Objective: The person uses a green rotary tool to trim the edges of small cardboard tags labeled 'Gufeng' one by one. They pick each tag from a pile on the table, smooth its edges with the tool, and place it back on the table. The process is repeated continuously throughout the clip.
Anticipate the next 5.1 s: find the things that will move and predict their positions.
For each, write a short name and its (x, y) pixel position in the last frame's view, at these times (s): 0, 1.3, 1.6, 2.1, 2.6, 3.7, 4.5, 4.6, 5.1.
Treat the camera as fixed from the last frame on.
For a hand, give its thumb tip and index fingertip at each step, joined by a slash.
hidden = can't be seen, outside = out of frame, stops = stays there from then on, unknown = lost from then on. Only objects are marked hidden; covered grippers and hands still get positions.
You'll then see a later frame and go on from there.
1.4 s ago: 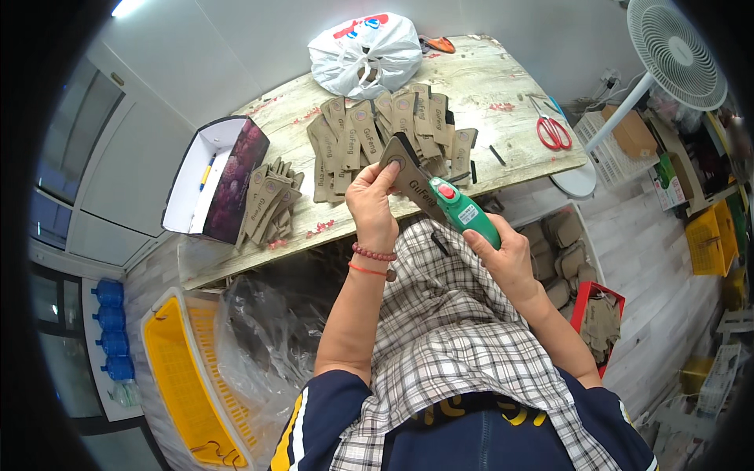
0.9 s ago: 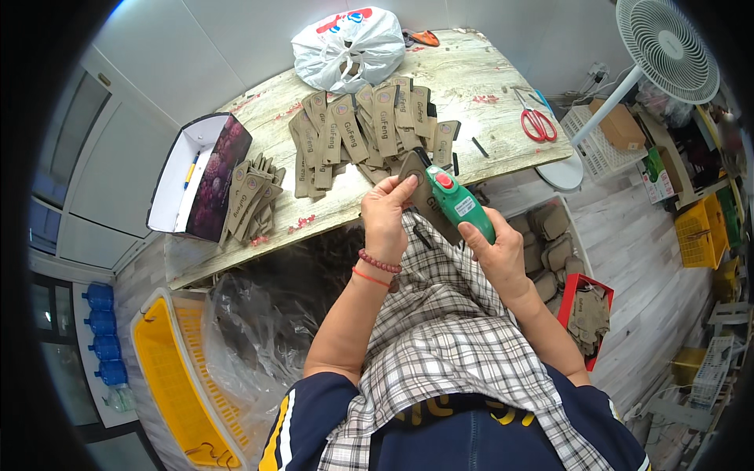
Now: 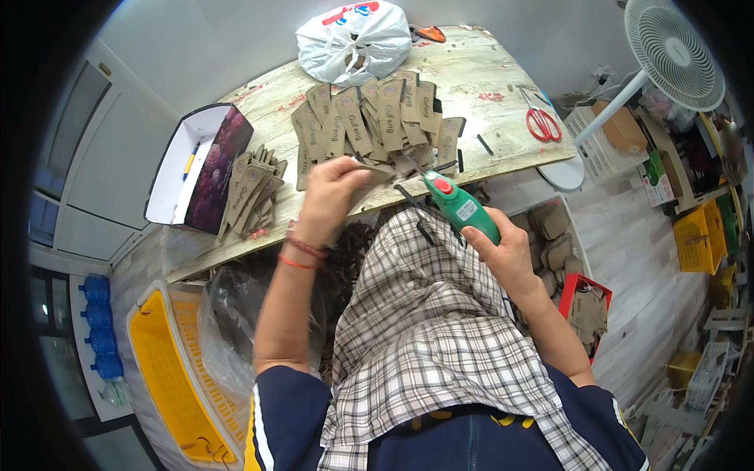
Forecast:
green electric cutting tool: (462, 208) (456, 194) (473, 202) (479, 202) (475, 206) (460, 205) (473, 193) (475, 193) (483, 192)
brown GuFeng tag: hidden (400, 162) (431, 173) (427, 205) (395, 200) hidden hidden hidden hidden
brown GuFeng tag: hidden hidden hidden hidden hidden (338, 99) (432, 160) (435, 162) (440, 195)
left hand: (359, 172)/(360, 176) (375, 144)/(374, 143) (412, 157)/(411, 157) (416, 176)/(418, 172) (402, 168)/(406, 165) (341, 108)/(332, 106) (414, 146)/(413, 148) (422, 150)/(421, 152) (429, 173)/(429, 171)
right hand: (466, 231)/(474, 216) (459, 216)/(468, 206) (474, 222)/(480, 216) (479, 222)/(485, 215) (476, 228)/(484, 215) (464, 226)/(472, 217) (473, 214)/(477, 210) (475, 212)/(479, 209) (483, 212)/(487, 207)

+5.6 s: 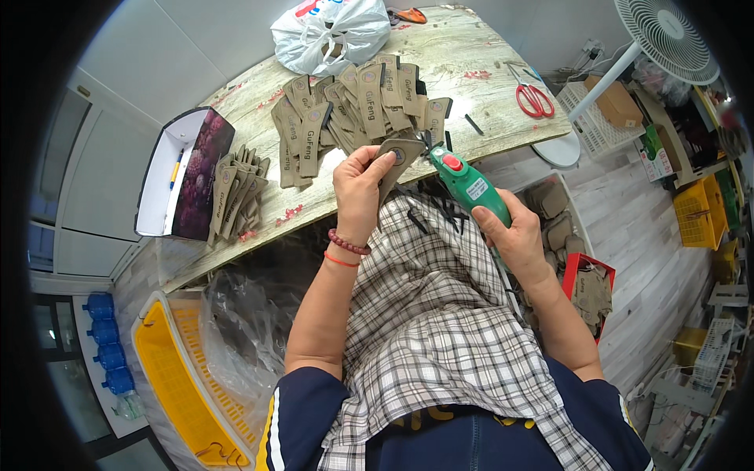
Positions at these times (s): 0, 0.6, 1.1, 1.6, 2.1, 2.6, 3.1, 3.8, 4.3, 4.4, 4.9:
green electric cutting tool: (471, 187) (460, 202) (460, 199) (458, 194) (448, 187) (463, 186) (470, 189) (456, 199) (461, 190) (461, 191) (469, 184)
brown GuFeng tag: (391, 168) (380, 181) (244, 173) (231, 190) (231, 190) (231, 190) (231, 190) (231, 190) hidden hidden hidden
brown GuFeng tag: (311, 140) (311, 140) (311, 140) (312, 124) (385, 162) (419, 161) (404, 193) (371, 172) (241, 177) (235, 186) hidden
left hand: (390, 154)/(394, 150) (382, 172)/(384, 169) (245, 162)/(243, 163) (319, 126)/(306, 120) (363, 138)/(365, 138) (408, 154)/(411, 154) (400, 163)/(404, 162) (376, 165)/(378, 164) (241, 147)/(233, 141) (292, 117)/(282, 108) (365, 92)/(359, 85)
right hand: (475, 211)/(480, 200) (465, 225)/(471, 207) (467, 219)/(471, 210) (462, 211)/(466, 209) (452, 207)/(458, 202) (463, 208)/(470, 200) (472, 213)/(479, 203) (461, 223)/(469, 205) (465, 211)/(470, 203) (464, 210)/(470, 204) (471, 204)/(477, 199)

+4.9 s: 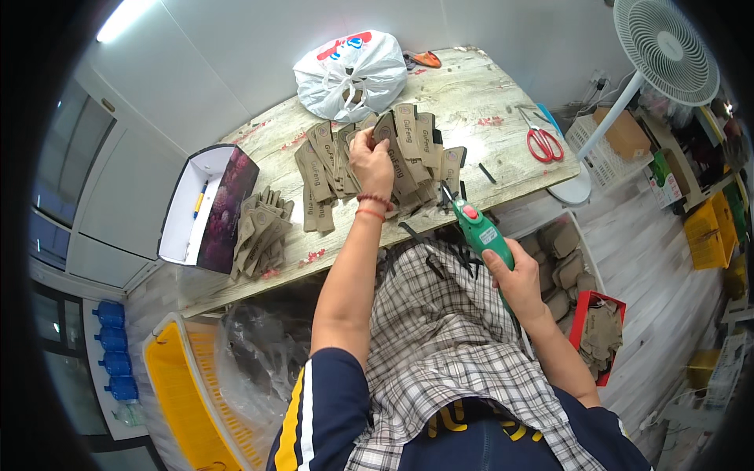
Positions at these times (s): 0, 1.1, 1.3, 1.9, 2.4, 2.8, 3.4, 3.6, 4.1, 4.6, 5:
green electric cutting tool: (484, 234) (496, 235) (495, 241) (479, 254) (471, 260) (459, 257) (481, 245) (486, 244) (491, 235) (498, 223) (490, 243)
brown GuFeng tag: (394, 151) (455, 243) (440, 240) (414, 228) (405, 235) (399, 244) (292, 251) (263, 253) stops
brown GuFeng tag: (408, 131) (408, 131) (408, 131) (408, 131) (408, 131) (408, 131) (408, 131) (408, 131) (420, 115) (439, 178) (450, 205)
left hand: (389, 141)/(383, 135) (443, 216)/(445, 215) (434, 212)/(439, 210) (415, 222)/(416, 220) (409, 229)/(409, 228) (409, 242)/(408, 241) (292, 178)/(286, 176) (385, 134)/(373, 130) (410, 120)/(414, 111) (422, 160)/(416, 160) (435, 189)/(427, 189)
right hand: (486, 253)/(491, 248) (498, 256)/(500, 250) (497, 261)/(502, 253) (485, 277)/(493, 259) (477, 282)/(484, 266) (465, 276)/(471, 265) (486, 262)/(488, 259) (491, 263)/(493, 260) (499, 253)/(499, 252) (500, 244)/(502, 243) (492, 262)/(495, 260)

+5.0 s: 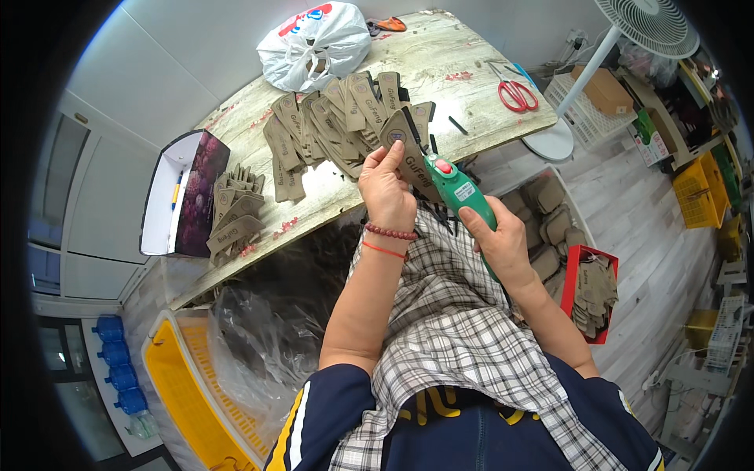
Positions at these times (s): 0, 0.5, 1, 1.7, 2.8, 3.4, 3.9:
green electric cutting tool: (461, 192) (471, 187) (475, 189) (458, 219) (454, 212) (442, 192) (447, 194)
brown GuFeng tag: (412, 155) (432, 165) (423, 185) (383, 193) hidden (232, 235) (232, 235)
brown GuFeng tag: hidden hidden hidden hidden hidden (291, 104) (394, 165)
left hand: (397, 143)/(390, 144) (421, 157)/(418, 157) (413, 166)/(412, 163) (388, 185)/(387, 182) (240, 154)/(232, 149) (293, 105)/(287, 104) (374, 150)/(374, 151)
right hand: (464, 212)/(469, 211) (471, 207)/(477, 202) (476, 210)/(483, 202) (464, 239)/(472, 226) (462, 229)/(469, 229) (449, 212)/(456, 203) (450, 213)/(458, 207)

